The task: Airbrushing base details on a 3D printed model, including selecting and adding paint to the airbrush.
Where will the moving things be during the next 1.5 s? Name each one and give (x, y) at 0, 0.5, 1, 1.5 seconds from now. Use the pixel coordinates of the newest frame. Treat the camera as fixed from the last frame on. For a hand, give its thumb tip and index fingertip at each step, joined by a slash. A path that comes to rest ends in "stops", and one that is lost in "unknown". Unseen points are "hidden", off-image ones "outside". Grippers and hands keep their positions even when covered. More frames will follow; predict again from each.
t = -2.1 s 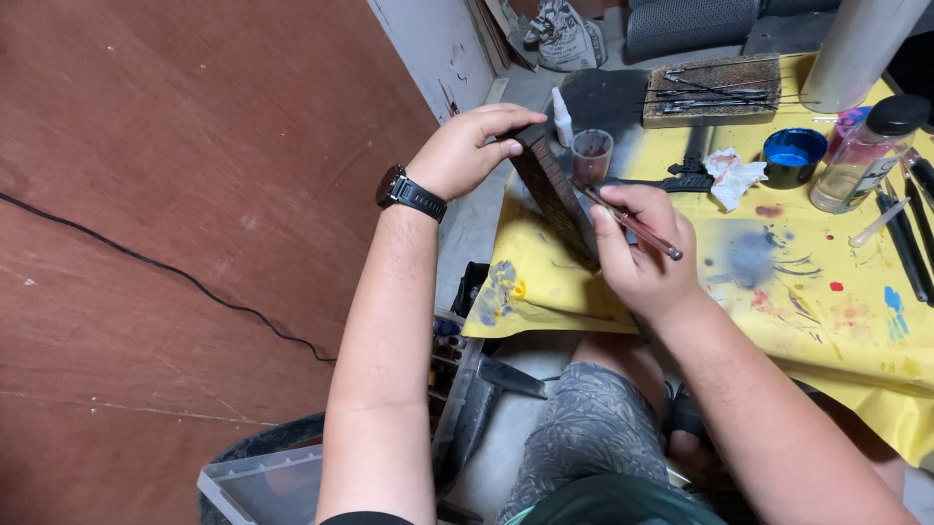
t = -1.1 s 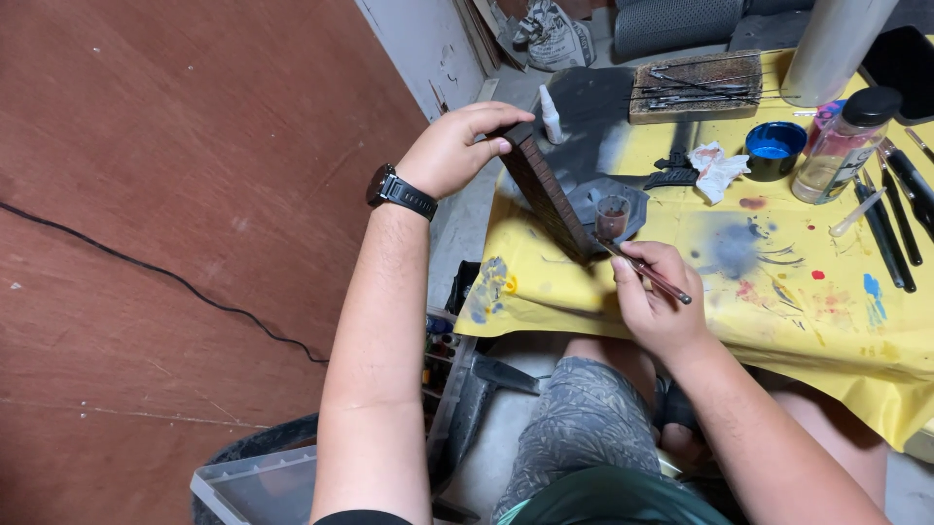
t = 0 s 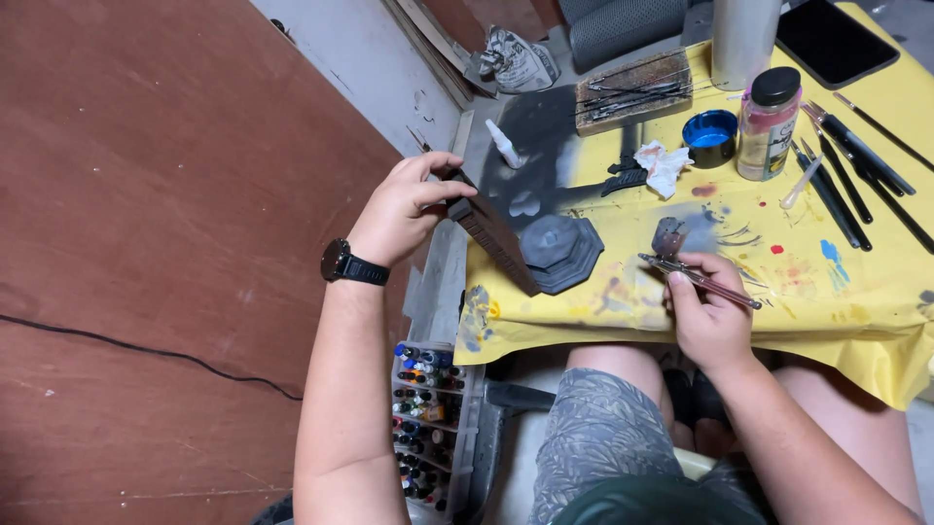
brown brick wall model: (493, 238) (490, 237) (483, 228) (478, 173)
left hand: (447, 207)/(469, 193) (437, 221)/(471, 207) (459, 193)/(448, 182) (444, 143)/(455, 129)

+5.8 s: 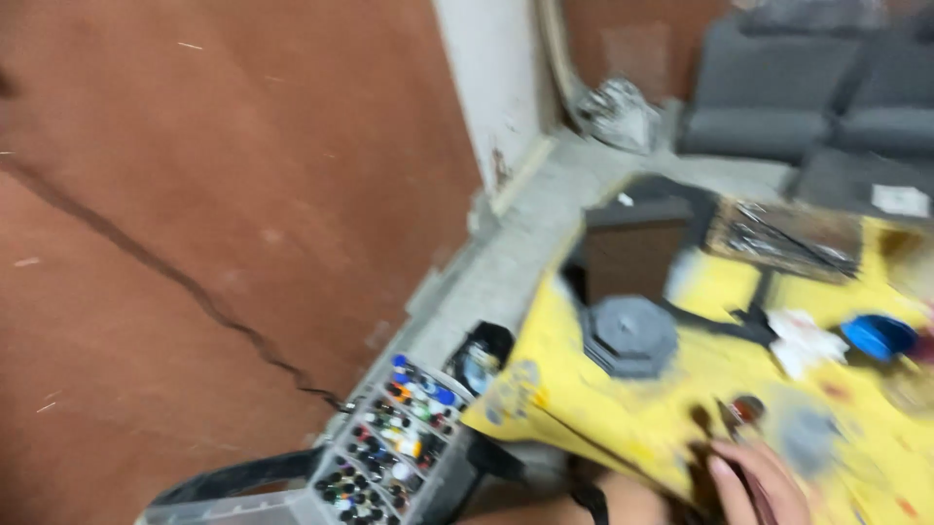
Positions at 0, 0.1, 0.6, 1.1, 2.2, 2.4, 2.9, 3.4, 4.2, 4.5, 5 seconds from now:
airbrush with red handle: (744, 452) (747, 474) (734, 518) (753, 524) (856, 481) (857, 481) (858, 486) (843, 488) (828, 486) stops
left hand: outside/(684, 505) outside/(692, 510) outside (659, 521)/outside (627, 480)/(620, 479) outside/(637, 481) outside outside outside stops
right hand: (714, 466)/(713, 449) (713, 476)/(710, 455) (709, 521)/(700, 503) (730, 520)/(717, 501) (823, 480)/(814, 460) (825, 480)/(815, 461) (829, 484)/(812, 468) (818, 486)/(801, 468) (804, 488)/(786, 467) (801, 488)/(789, 473) (800, 480)/(786, 481)

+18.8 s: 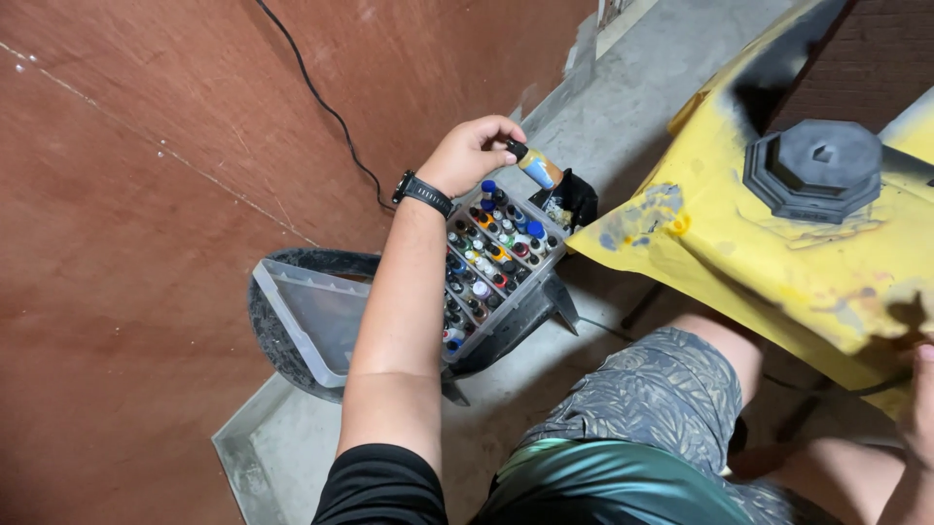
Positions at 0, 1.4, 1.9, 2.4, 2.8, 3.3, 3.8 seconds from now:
airbrush with red handle: hidden outside outside outside outside (912, 396) (832, 463)
small ochre paint bottle with black cap: (536, 165) (692, 289) (667, 330) (706, 352) (702, 396) (733, 391) (740, 367)
left hand: (513, 157)/(523, 145) (711, 331)/(712, 283) (678, 371)/(688, 328) (697, 384)/(710, 360) (693, 437)/(723, 396) (729, 420)/(749, 394) (725, 361)/(764, 363)
right hand: (927, 349)/(891, 339) (917, 353)/(919, 344) (911, 359)/(911, 346) (920, 360)/(911, 350) (916, 357)/(910, 346) (874, 384)/(865, 377) (802, 458)/(798, 444)

